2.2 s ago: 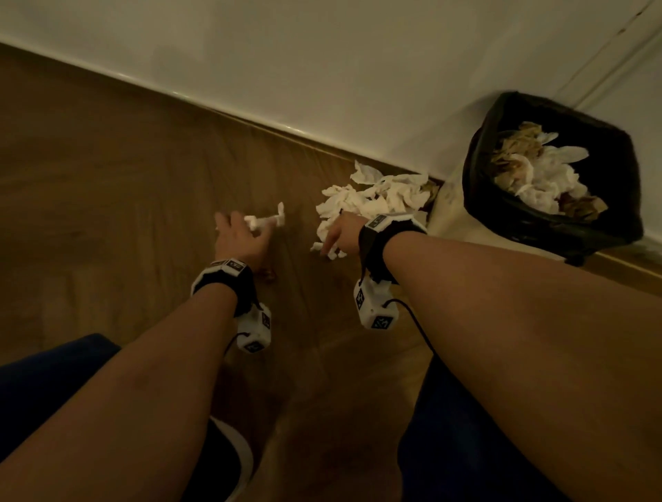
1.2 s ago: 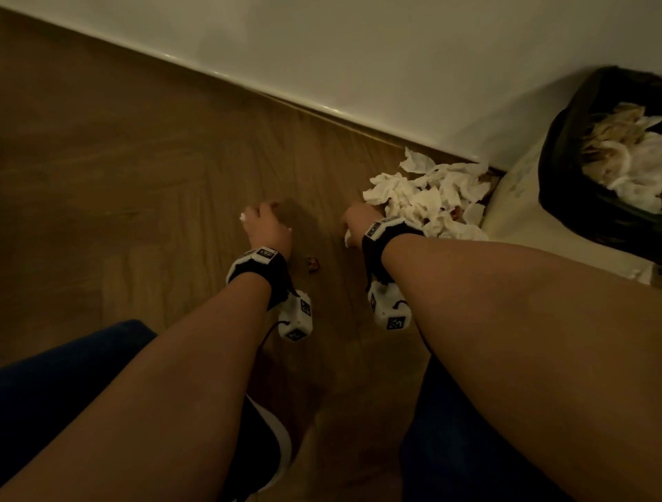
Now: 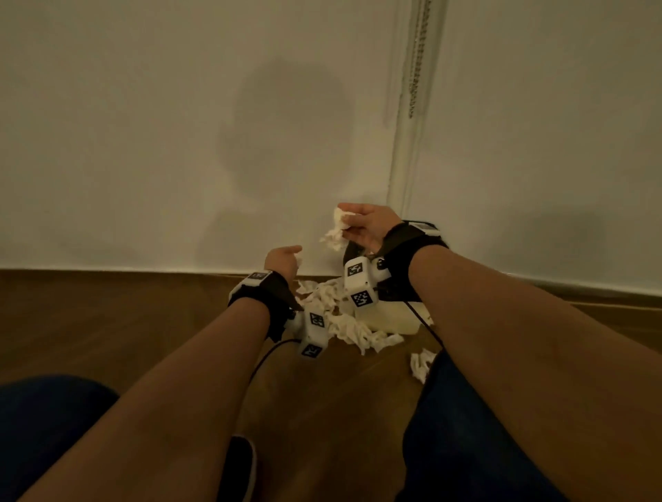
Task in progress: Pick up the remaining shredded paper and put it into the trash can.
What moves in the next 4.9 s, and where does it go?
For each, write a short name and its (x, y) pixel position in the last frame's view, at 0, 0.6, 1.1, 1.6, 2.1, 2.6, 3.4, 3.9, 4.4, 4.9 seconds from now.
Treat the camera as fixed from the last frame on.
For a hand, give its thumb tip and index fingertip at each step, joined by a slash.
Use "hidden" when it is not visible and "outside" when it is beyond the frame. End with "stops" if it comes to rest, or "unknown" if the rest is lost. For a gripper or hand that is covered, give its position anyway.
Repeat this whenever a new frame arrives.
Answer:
small white paper strip: (298, 259) (394, 254) (378, 254) hidden hidden hidden hidden hidden hidden hidden
crumpled white paper wad: (337, 230) (429, 247) (405, 252) hidden hidden hidden hidden hidden hidden hidden
left hand: (294, 258)/(299, 249) (401, 255)/(396, 250) (406, 272)/(398, 264) (390, 267)/(393, 269) (336, 273)/(354, 273) (248, 328)/(255, 324) (273, 357)/(271, 364) (273, 359)/(270, 368) (272, 355)/(270, 364) (278, 345)/(278, 347)
right hand: (342, 221)/(337, 210) (436, 241)/(429, 236) (405, 265)/(410, 264) (401, 267)/(409, 263) (395, 243)/(401, 258) (312, 277)/(313, 285) (297, 347)/(292, 326) (313, 319)/(313, 319) (310, 294)/(307, 305) (313, 295)/(306, 303)

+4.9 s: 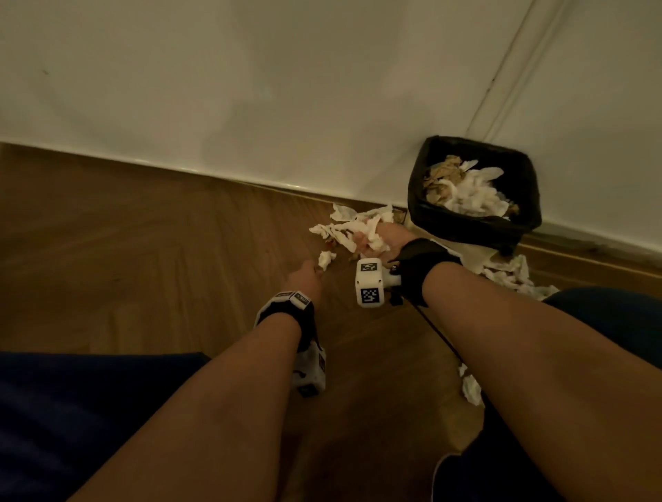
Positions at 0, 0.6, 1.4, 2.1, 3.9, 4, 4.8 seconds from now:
small reddish-brown scrap: hidden hidden (458, 183) (454, 201) (454, 209) stops
bunch of white shredded paper: (374, 239) (500, 174) (517, 188) (483, 192) hidden hidden hidden
crumpled white paper piece: hidden hidden hidden hidden (386, 254) (386, 257) (335, 267)
left hand: (315, 271)/(313, 273) (385, 184)/(381, 206) (470, 186)/(468, 170) (464, 201)/(457, 191) (380, 273)/(391, 262) (391, 278)/(401, 267) (331, 272)/(330, 275)
right hand: (366, 222)/(355, 230) (494, 126)/(492, 134) (507, 191)/(521, 179) (480, 201)/(490, 185) unknown

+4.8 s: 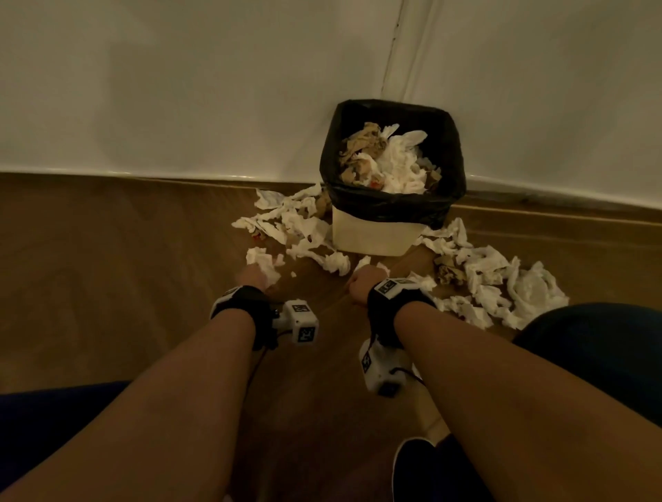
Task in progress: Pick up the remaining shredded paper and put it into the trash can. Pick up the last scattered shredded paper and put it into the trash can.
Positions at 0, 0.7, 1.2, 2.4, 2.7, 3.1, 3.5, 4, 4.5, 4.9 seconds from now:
crumpled white paper piece: (263, 264) (252, 285) (243, 301) (317, 170) (344, 120) (368, 147) hidden hidden hidden hidden
bunch of white shredded paper: (331, 262) (308, 265) (316, 278) (394, 173) (441, 124) (416, 150) (395, 161) stops
left hand: (257, 271)/(260, 273) (217, 283)/(239, 288) (243, 279)/(254, 285) (268, 145)/(295, 162) (338, 124)/(356, 108) (374, 155)/(366, 139) (376, 173)/(379, 168) (383, 191)/(361, 211) (318, 138)/(340, 148) (251, 230)/(253, 223)
right hand: (352, 285)/(352, 285) (306, 277)/(312, 253) (318, 271)/(323, 251) (400, 143)/(375, 144) (459, 99)/(438, 95) (417, 144)/(428, 128) (401, 161)/(404, 160) (399, 192)/(393, 201) (353, 173)/(369, 155) (296, 184)/(299, 196)

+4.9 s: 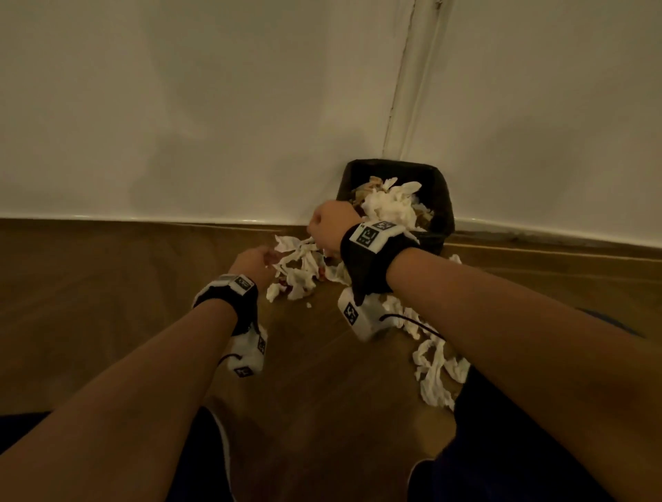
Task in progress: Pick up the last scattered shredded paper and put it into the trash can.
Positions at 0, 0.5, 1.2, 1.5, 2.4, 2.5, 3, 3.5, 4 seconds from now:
white and brown paper scraps: (297, 282) (296, 274) (286, 289) (274, 305) (240, 288) (240, 289) (246, 288) (248, 288) (260, 265)
red scrap with white paper: hidden hidden (321, 277) (321, 277) (309, 283) (305, 283) (310, 276) (323, 290) hidden
twisted white paper strips: hidden (295, 252) (295, 252) (295, 252) (260, 272) (260, 274) (266, 274) (267, 279) (272, 279)
left hand: (275, 264)/(276, 258) (315, 288)/(311, 265) (278, 289)/(279, 287) (274, 274)/(272, 296) (213, 269)/(235, 277) (213, 264)/(235, 280) (244, 285)/(241, 271) (235, 261)/(250, 274) (261, 258)/(264, 253)
right hand: (316, 224)/(318, 233) (324, 277)/(327, 284) (326, 293)/(328, 289) (326, 292)/(327, 296) (305, 288)/(308, 265) (296, 288)/(304, 265) (312, 281)/(315, 287) (317, 267)/(314, 279) (307, 263)/(298, 267)

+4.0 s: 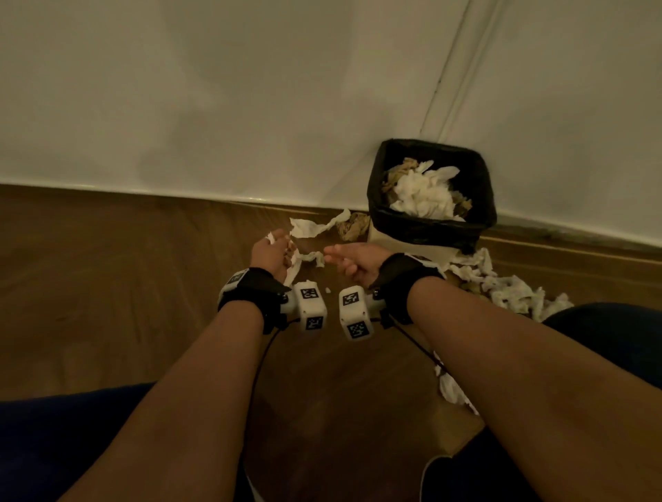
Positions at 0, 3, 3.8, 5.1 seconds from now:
white and brown paper scraps: (287, 246) (404, 191) stops
twisted white paper strips: (302, 260) (302, 260) (302, 260) (264, 288)
left hand: (286, 239)/(291, 235) (376, 179)/(399, 187) (281, 304)/(286, 272) (257, 275)/(252, 264)
right hand: (336, 247)/(326, 251) (429, 211)/(437, 194) (334, 280)/(334, 279) (328, 289)/(329, 282)

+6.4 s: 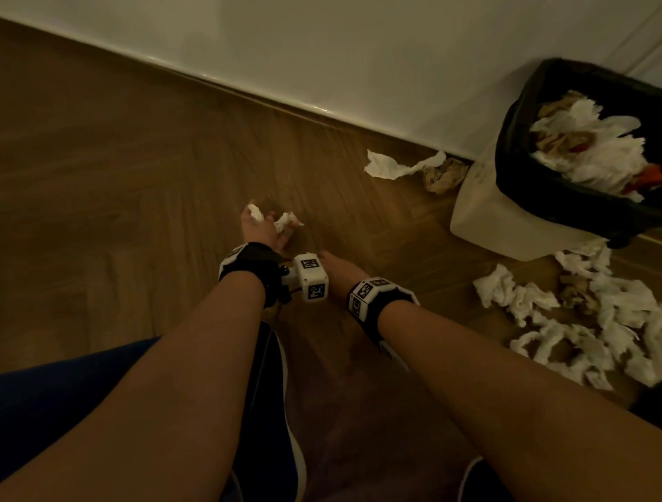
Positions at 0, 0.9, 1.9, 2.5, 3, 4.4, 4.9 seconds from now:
twisted white paper strips: (277, 219) hidden (604, 120) hidden hidden hidden hidden
left hand: (273, 223)/(257, 203) (484, 111)/(516, 86) (599, 174)/(582, 167) (595, 180)/(574, 177) (621, 102)/(624, 108) (406, 188)/(407, 176) (381, 171)/(385, 161)
right hand: (312, 281)/(304, 263) (601, 78)/(581, 82) (635, 170)/(632, 160) (579, 212)/(575, 197) (635, 167)/(638, 151) (413, 179)/(444, 158) (419, 183)/(431, 170)

